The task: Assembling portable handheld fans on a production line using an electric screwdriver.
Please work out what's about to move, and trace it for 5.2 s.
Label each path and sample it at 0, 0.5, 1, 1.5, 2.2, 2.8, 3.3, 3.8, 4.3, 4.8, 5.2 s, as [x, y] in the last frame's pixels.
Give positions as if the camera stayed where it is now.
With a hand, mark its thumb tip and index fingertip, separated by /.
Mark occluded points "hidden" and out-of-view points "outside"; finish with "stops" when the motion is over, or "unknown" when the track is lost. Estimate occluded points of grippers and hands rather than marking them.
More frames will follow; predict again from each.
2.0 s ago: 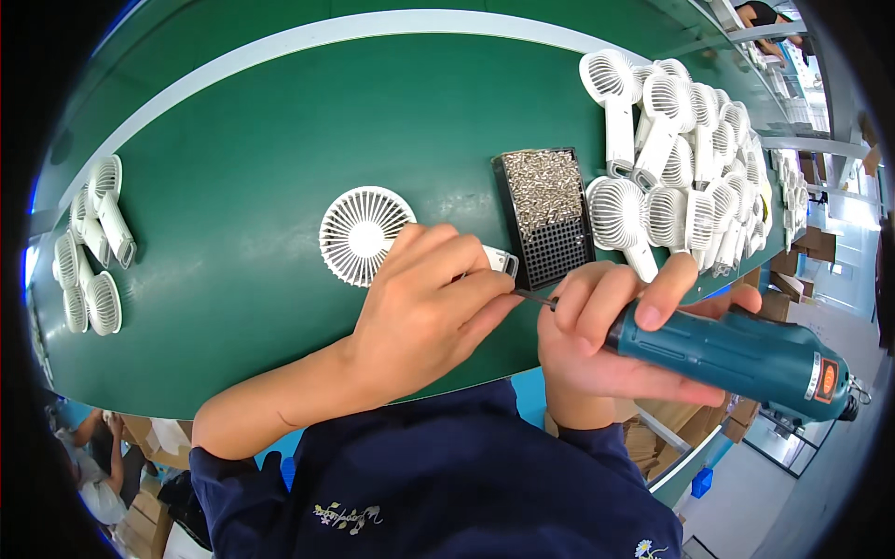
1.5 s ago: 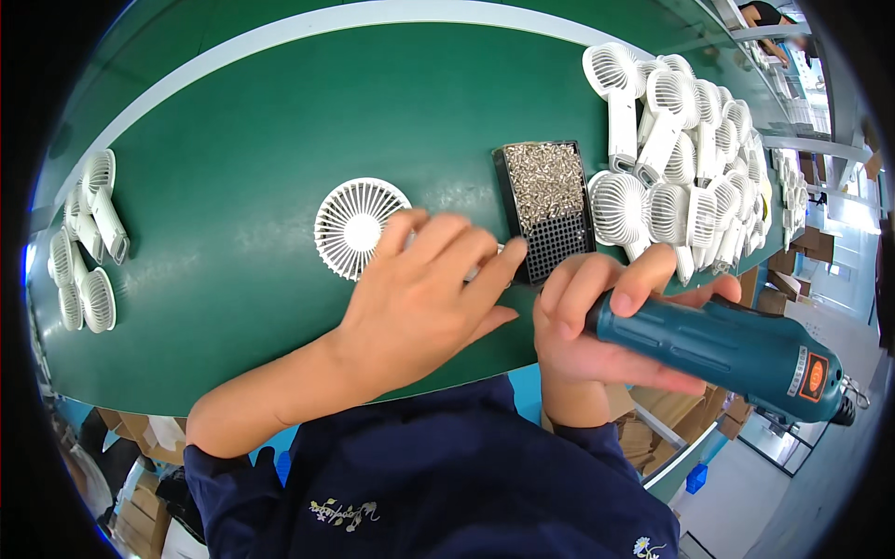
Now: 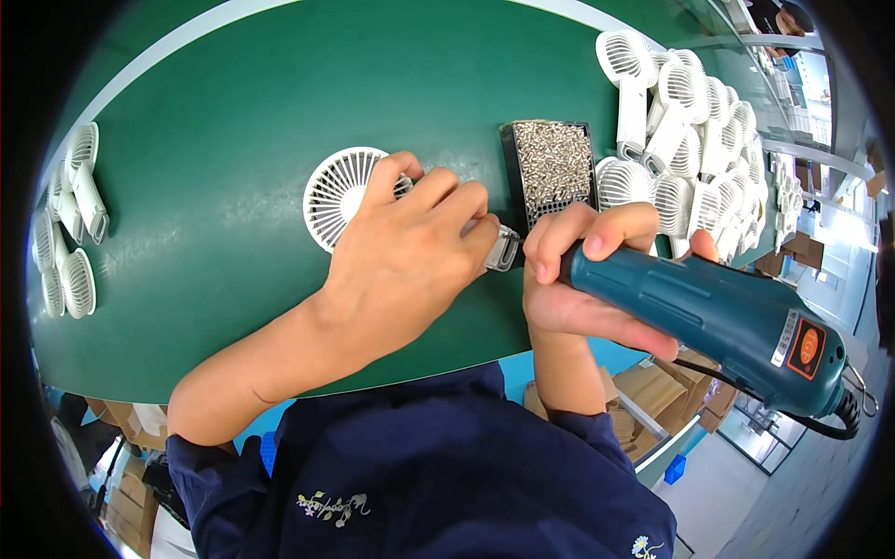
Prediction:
teal electric screwdriver: [695, 310] [726, 320] [720, 270] [734, 316] [714, 357] [688, 356] [670, 383] [652, 229] [648, 198] [625, 194] [626, 219]
white handheld fan: [400, 217] [402, 216] [402, 215] [407, 216] [408, 216] [403, 216] [409, 221] [437, 230] [458, 179] [461, 181] [431, 179]
left hand: [460, 265]/[482, 226] [461, 266]/[481, 229] [464, 267]/[487, 227] [506, 279]/[504, 264] [467, 264]/[494, 232] [451, 261]/[479, 229] [455, 263]/[482, 235] [495, 267]/[516, 241] [484, 195]/[481, 191] [508, 208]/[500, 201] [470, 210]/[473, 199]
right hand: [670, 377]/[720, 231] [715, 377]/[765, 259] [713, 332]/[735, 211] [740, 372]/[770, 248] [707, 397]/[756, 293] [671, 403]/[717, 274] [639, 425]/[700, 317] [597, 275]/[602, 238] [568, 245]/[596, 191] [549, 238]/[556, 227] [539, 248]/[541, 251]

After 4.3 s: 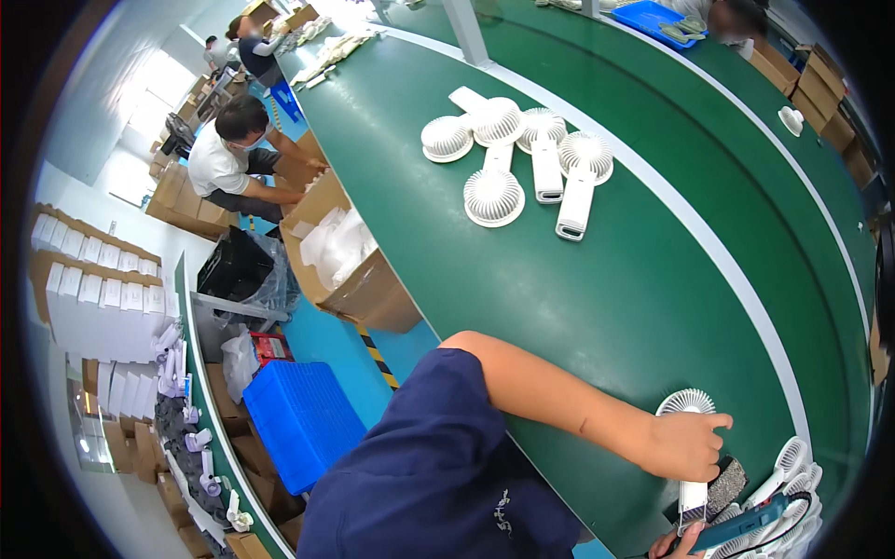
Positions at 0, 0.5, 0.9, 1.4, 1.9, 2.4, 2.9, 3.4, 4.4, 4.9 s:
teal electric screwdriver: [737, 525] [733, 516] [722, 527] [726, 550] hidden outside outside outside outside outside
white handheld fan: [691, 450] [690, 452] [688, 440] [724, 486] hidden hidden hidden hidden hidden hidden
white handheld fan: [580, 182] [580, 182] [580, 182] [580, 182] [580, 182] [580, 182] [580, 182] [580, 182] [598, 205] [692, 449]
white handheld fan: [544, 151] [544, 151] [544, 151] [544, 151] [544, 151] [544, 151] [544, 151] [544, 151] [554, 169] [666, 378]
left hand: [690, 467]/[692, 465] [690, 482]/[692, 477] [685, 469]/[691, 465] [679, 496]/[702, 496] [622, 427]/[653, 402] [620, 436]/[649, 412] [570, 518]/[593, 516] [583, 520]/[597, 514] [595, 221]/[595, 167] [631, 469]/[680, 437]
right hand: [693, 519]/[720, 508] [691, 510]/[694, 509] [684, 510]/[679, 513] [703, 541]/[692, 543] unknown

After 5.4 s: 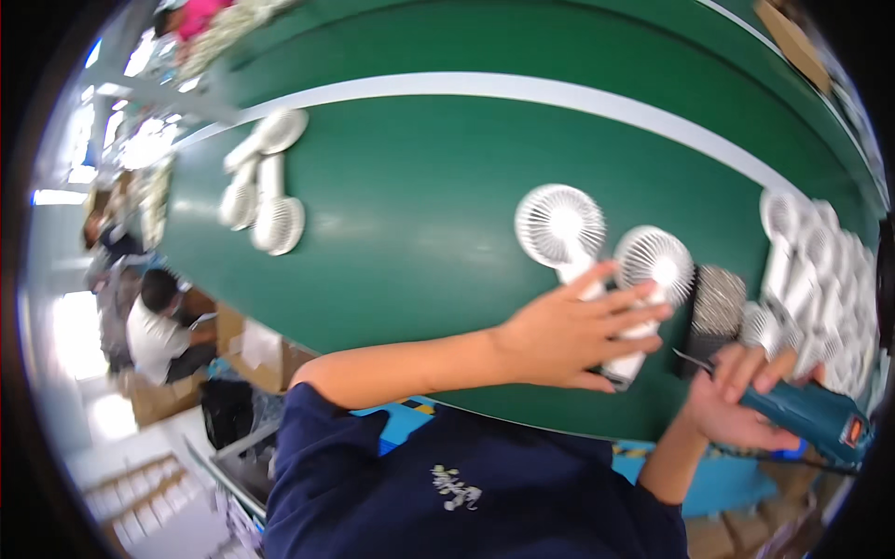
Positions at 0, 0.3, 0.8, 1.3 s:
teal electric screwdriver: [797, 407] [767, 444] [770, 423] [754, 431]
white handheld fan: [643, 296] [627, 271] [633, 269] hidden
white handheld fan: [576, 257] [555, 248] [557, 249] hidden
left hand: [609, 390]/[653, 338] [605, 364]/[642, 304] [610, 364]/[647, 305] unknown
right hand: [786, 458]/[824, 352] [751, 495]/[811, 382] [756, 476]/[796, 358] [741, 489]/[776, 372]

